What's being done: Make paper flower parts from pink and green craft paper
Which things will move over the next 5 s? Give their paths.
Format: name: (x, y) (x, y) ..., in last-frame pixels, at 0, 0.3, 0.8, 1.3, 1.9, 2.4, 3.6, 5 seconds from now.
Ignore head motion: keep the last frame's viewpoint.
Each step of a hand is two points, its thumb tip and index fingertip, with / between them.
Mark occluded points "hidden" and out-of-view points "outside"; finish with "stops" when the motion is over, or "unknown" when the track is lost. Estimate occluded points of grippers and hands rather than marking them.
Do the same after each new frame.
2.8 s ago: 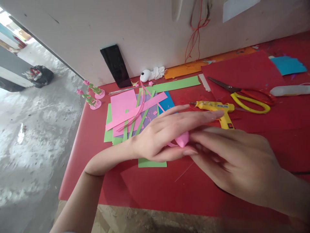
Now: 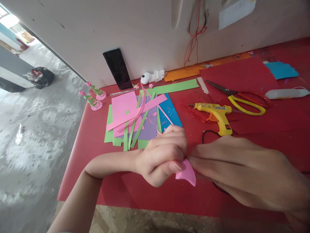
folded pink paper star: (186, 172) (194, 152) (186, 146) (186, 147) (187, 141) (186, 144) (176, 125) (190, 123)
left hand: (191, 173)/(174, 172) (185, 146)/(172, 148) (184, 146)/(174, 143) (185, 138)/(178, 145) (184, 126)/(178, 147) (182, 133)/(176, 147) (173, 122)/(169, 127) (181, 132)/(190, 114)
right hand: (212, 166)/(185, 173) (206, 156)/(189, 159) (198, 146)/(197, 151) (189, 148)/(190, 157) (187, 140)/(193, 154) (191, 145)/(192, 158) (182, 129)/(184, 141) (196, 123)/(194, 133)

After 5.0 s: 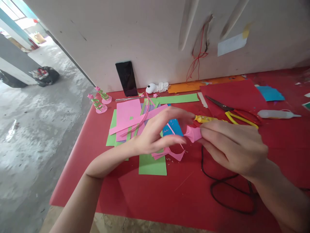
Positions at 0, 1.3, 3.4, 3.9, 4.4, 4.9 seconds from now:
folded pink paper star: (193, 134) (179, 128) (130, 106) stops
long narrow green paper strip: (146, 128) (146, 128) (146, 128) (146, 128) (206, 105) (192, 103)
left hand: (187, 141)/(194, 126) (190, 143)/(181, 122) unknown
right hand: (199, 134)/(196, 143) (185, 126)/(185, 128) (159, 140)/(160, 133) (141, 146)/(139, 138) (212, 103)/(214, 105) (199, 94)/(206, 98)

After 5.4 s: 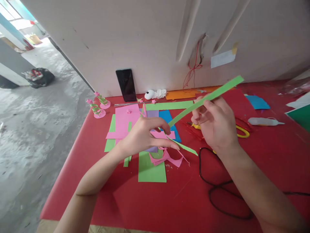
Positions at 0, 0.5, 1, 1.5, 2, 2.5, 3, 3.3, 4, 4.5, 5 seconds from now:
long narrow green paper strip: (196, 106) (222, 111) (192, 100) (189, 112) (184, 121) (199, 97) (199, 103) (196, 108) (184, 97) (180, 84) (106, 145)
left hand: (183, 149)/(169, 136) (177, 132)/(176, 119) (181, 141)/(183, 121) (167, 130)/(170, 110) (167, 123)/(165, 112) (173, 139)/(177, 128) (173, 137)/(171, 130) (173, 137)/(173, 133) (169, 129)/(176, 128) (173, 131)/(171, 131) (174, 132)/(175, 125)
right hand: (201, 100)/(203, 102) (179, 122)/(177, 120) (175, 128)/(169, 125) (179, 120)/(175, 114) (173, 129)/(166, 132) (178, 126)/(174, 129) (179, 127)/(172, 122) (183, 121)/(179, 120) (173, 133)/(171, 131) (174, 133)/(174, 136) (173, 134)/(168, 136)

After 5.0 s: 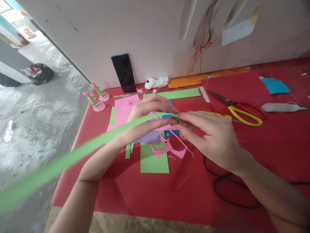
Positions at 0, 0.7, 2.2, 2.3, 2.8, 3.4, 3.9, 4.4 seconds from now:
long narrow green paper strip: (104, 138) (136, 57) (153, 82) (155, 82) (154, 89) (152, 99) (151, 101) (153, 104)
left hand: (176, 122)/(178, 114) (175, 123)/(177, 115) (176, 116)/(173, 123) (176, 117)/(174, 123) (179, 116)/(179, 125) (183, 126)/(181, 128) (184, 129)/(179, 128) (185, 128)/(177, 130)
right hand: (175, 124)/(170, 126) (176, 117)/(180, 132) (181, 117)/(173, 119) (181, 117)/(172, 118) (180, 119)/(181, 116) (184, 122)/(177, 120) (183, 124)/(178, 125) (185, 122)/(180, 122)

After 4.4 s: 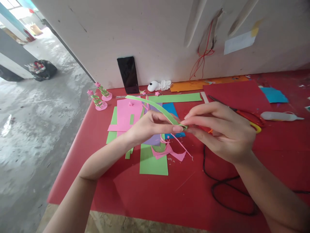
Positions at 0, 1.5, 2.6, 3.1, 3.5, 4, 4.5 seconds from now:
long narrow green paper strip: (157, 106) (155, 115) (153, 114) (151, 115) (150, 117) (154, 113) (153, 115)
left hand: (187, 131)/(179, 133) (189, 138)/(183, 139) (185, 142)/(186, 140) (186, 132)/(188, 129) (192, 143)/(188, 138) (188, 146)/(185, 141) (186, 130)/(188, 128)
right hand: (187, 125)/(183, 124) (183, 129)/(178, 126) (188, 133)/(185, 135) (189, 125)/(187, 123) (182, 130)/(181, 130) (187, 134)/(186, 136) (189, 126)/(187, 126)

